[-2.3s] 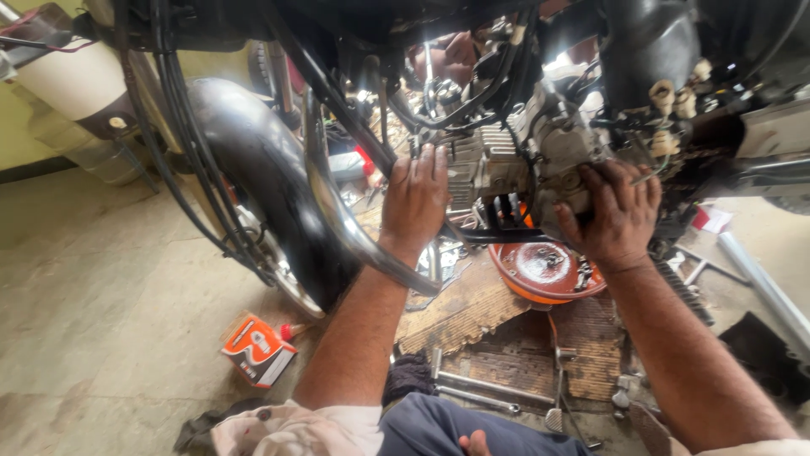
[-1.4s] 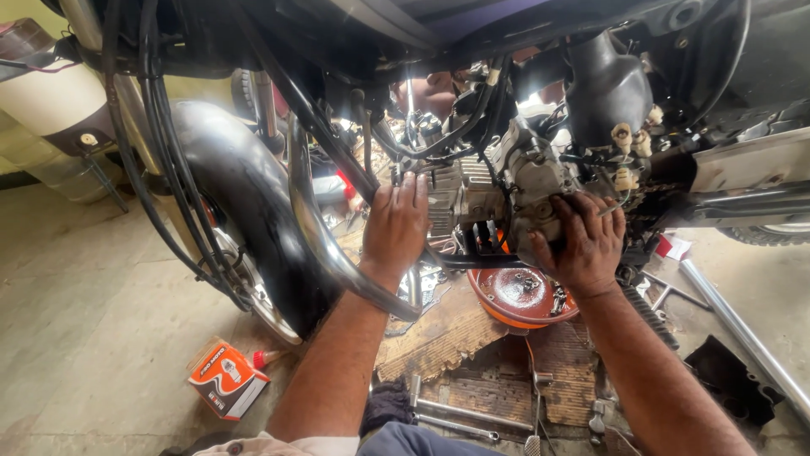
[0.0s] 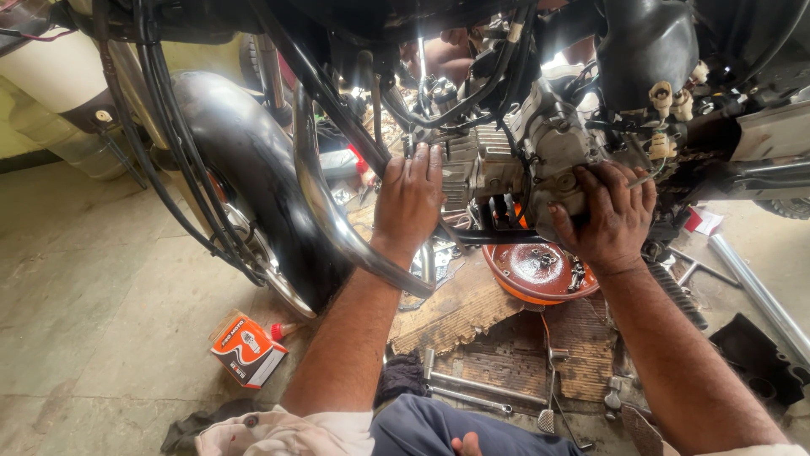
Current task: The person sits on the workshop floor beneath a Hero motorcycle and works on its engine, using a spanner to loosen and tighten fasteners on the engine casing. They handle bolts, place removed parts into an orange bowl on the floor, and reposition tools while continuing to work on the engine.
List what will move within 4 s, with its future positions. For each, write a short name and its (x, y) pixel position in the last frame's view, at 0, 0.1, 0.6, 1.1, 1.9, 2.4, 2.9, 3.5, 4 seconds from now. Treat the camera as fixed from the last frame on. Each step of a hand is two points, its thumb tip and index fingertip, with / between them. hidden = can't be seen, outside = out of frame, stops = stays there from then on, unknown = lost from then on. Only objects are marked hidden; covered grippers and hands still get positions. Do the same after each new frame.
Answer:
left hand: (427, 177)/(433, 150) (428, 178)/(432, 149) (429, 179)/(434, 149) (441, 184)/(435, 142) (405, 304)/(376, 279) outside outside/(502, 450) (422, 390)/(406, 387) (504, 291)/(494, 288)
right hand: (553, 202)/(579, 169) (554, 201)/(580, 168) (554, 202)/(581, 170) (561, 203)/(585, 167) (555, 230)/(596, 169) (571, 241)/(594, 155) (566, 230)/(578, 184) (467, 152)/(508, 130) (534, 310)/(525, 299)

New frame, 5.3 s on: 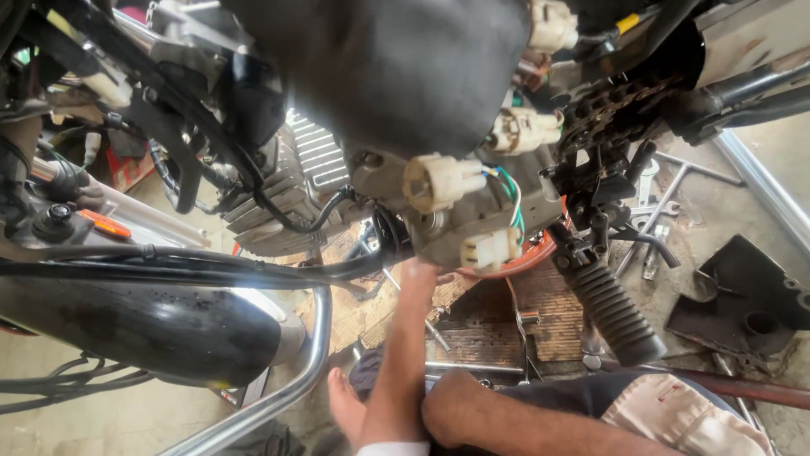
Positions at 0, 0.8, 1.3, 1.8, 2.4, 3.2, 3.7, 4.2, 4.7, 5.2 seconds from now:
orange plastic bowl: (513, 253) (485, 264) (485, 246) (479, 239) (502, 251) (521, 237) stops
left hand: (438, 251)/(440, 255) (423, 281)/(413, 259) (426, 277)/(413, 259) (415, 284)/(414, 272) (453, 282)/(439, 252) (479, 321)/(475, 307) (425, 292)/(424, 281) (423, 295)/(414, 280) (385, 349)/(381, 337) (337, 363)/(343, 358)
right hand: (446, 428)/(451, 428) (530, 223)/(511, 215) (538, 258)/(539, 250) (534, 265)/(538, 258) (514, 227)/(531, 203) (410, 213)/(407, 215) (472, 301)/(465, 286) (703, 404)/(693, 373) outside outside

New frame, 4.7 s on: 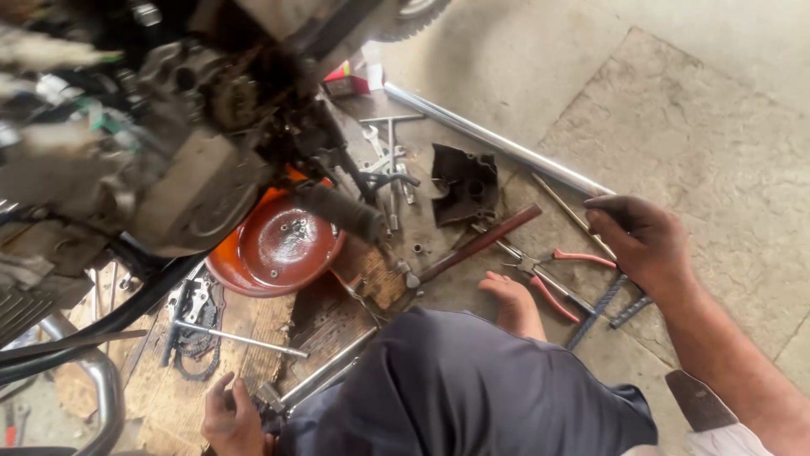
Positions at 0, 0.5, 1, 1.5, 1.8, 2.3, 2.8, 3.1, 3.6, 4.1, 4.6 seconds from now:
silver double-ended ring spanner: (327, 386) (327, 386) (327, 386) (327, 386) (327, 386) (337, 325) (292, 319) (218, 309) (216, 295) (10, 233) outside
left hand: (237, 382)/(229, 375) (203, 431)/(211, 422) outside outside outside outside outside outside outside outside outside
right hand: (593, 217)/(590, 206) (611, 233)/(607, 226) (454, 284)/(453, 280) outside (331, 377)/(336, 365) (336, 329)/(343, 320) (326, 329)/(337, 321) (241, 328)/(261, 353) (240, 311)/(267, 339) outside/(49, 266) outside

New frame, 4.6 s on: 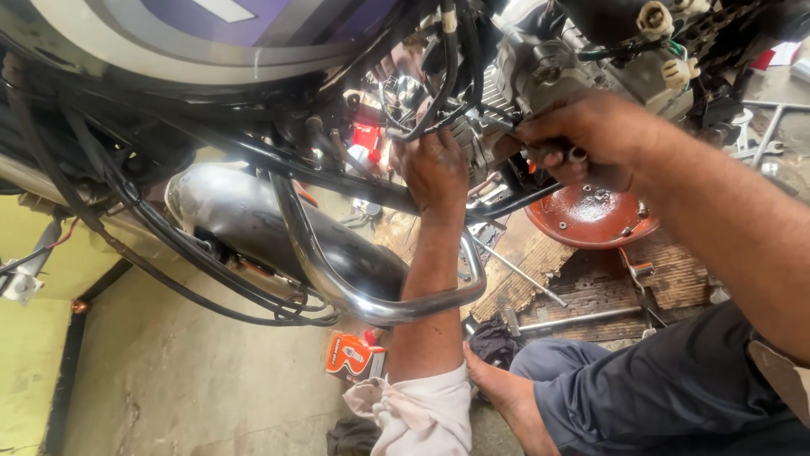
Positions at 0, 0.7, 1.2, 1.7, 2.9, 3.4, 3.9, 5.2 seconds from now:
silver double-ended ring spanner: (521, 136) (523, 130) (442, 180) (515, 130) (509, 132) (444, 171) (531, 112) (495, 139)
right hand: (527, 128)/(520, 141) (545, 145)/(531, 141) (424, 213)/(433, 198) (529, 137)/(509, 144) (523, 131)/(505, 135) (432, 210)/(448, 195) (535, 106)/(515, 108) (492, 150)/(490, 169)

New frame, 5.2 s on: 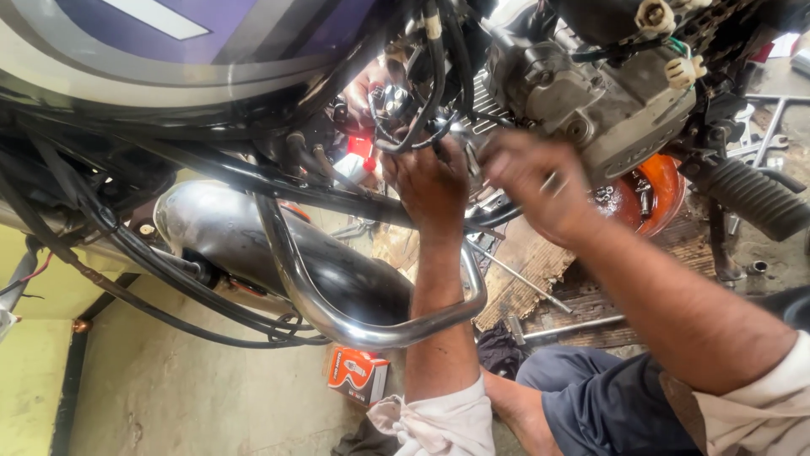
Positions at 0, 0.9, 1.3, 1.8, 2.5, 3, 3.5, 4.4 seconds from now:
silver double-ended ring spanner: (494, 155) (457, 170) (524, 119) (530, 116) (530, 126) (523, 132) (530, 116) (521, 123)
left hand: (444, 137)/(437, 134) (490, 143)/(438, 112) (449, 138)/(441, 136) (451, 138)/(439, 131) (453, 140)/(440, 136) (451, 140)/(444, 141) stops
right hand: (490, 169)/(489, 187) (475, 228)/(451, 210) (538, 107)/(549, 145) (539, 109)/(542, 138) (525, 130)/(512, 130) (538, 129)/(522, 142) (587, 96)/(571, 108) (537, 143)/(530, 141)

